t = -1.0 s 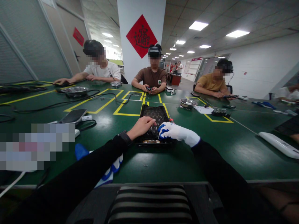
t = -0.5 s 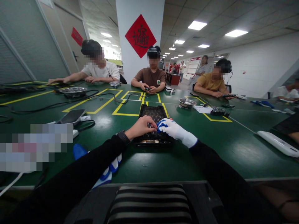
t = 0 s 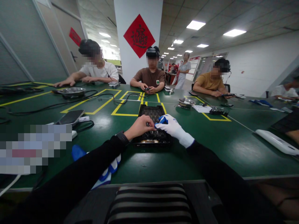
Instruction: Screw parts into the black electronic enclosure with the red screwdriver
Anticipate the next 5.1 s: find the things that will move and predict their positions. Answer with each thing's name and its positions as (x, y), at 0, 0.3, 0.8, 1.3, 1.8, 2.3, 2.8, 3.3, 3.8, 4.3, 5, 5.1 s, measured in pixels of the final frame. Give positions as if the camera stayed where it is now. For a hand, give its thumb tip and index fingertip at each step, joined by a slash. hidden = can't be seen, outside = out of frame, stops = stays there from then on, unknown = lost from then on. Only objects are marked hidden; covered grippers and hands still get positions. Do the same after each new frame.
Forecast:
left hand: (156, 130)/(154, 128) (156, 130)/(154, 128) (156, 130)/(154, 129) (156, 130)/(154, 129) (155, 130)/(152, 130) (156, 131)/(155, 130) (157, 130)/(155, 129) (156, 130)/(154, 129) (156, 130)/(155, 130) (154, 123)/(151, 127) stops
right hand: (157, 125)/(161, 124) (159, 124)/(163, 123) (160, 123)/(163, 123) (159, 124)/(163, 127) (156, 127)/(159, 130) (158, 129)/(160, 131) (159, 122)/(162, 127) (157, 126)/(158, 127) (158, 128)/(159, 130) (159, 134)/(156, 131) (158, 136)/(157, 135) (158, 134)/(157, 134)

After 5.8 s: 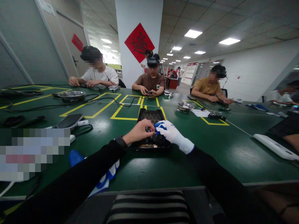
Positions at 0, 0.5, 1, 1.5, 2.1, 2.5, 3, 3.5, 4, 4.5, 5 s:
left hand: (156, 133)/(155, 132) (155, 130)/(154, 129) (158, 126)/(157, 126) (156, 128)/(154, 128) (155, 133)/(154, 133) (156, 134)/(155, 134) (154, 124)/(154, 130) (153, 122)/(154, 130) (154, 123)/(154, 130) (154, 123)/(154, 130) (153, 121)/(153, 132)
right hand: (158, 128)/(156, 129) (159, 123)/(158, 126) (170, 104)/(167, 103) unknown

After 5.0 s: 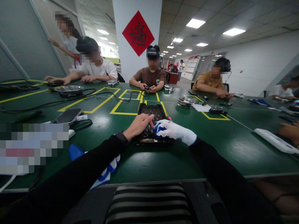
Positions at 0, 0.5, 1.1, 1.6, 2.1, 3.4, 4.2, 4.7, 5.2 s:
red and black screwdriver: (170, 118) (172, 125) (176, 107) (158, 123) (166, 112) stops
left hand: (153, 116)/(154, 127) (151, 114)/(154, 126) (154, 118)/(154, 125) (158, 118)/(160, 121) (162, 118)/(163, 115) (164, 131)/(162, 120) (162, 132)/(161, 132) stops
right hand: (158, 135)/(157, 134) (172, 117)/(174, 115) (173, 112)/(176, 106) (163, 124)/(162, 112) (167, 110)/(162, 104) (168, 109)/(160, 108) (170, 107)/(159, 107) (170, 108)/(159, 108) (170, 109)/(161, 110)

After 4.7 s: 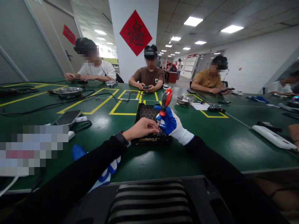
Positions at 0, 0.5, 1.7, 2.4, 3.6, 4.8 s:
right hand: (167, 107)/(157, 107) (167, 108)/(159, 109) (165, 110)/(161, 111) stops

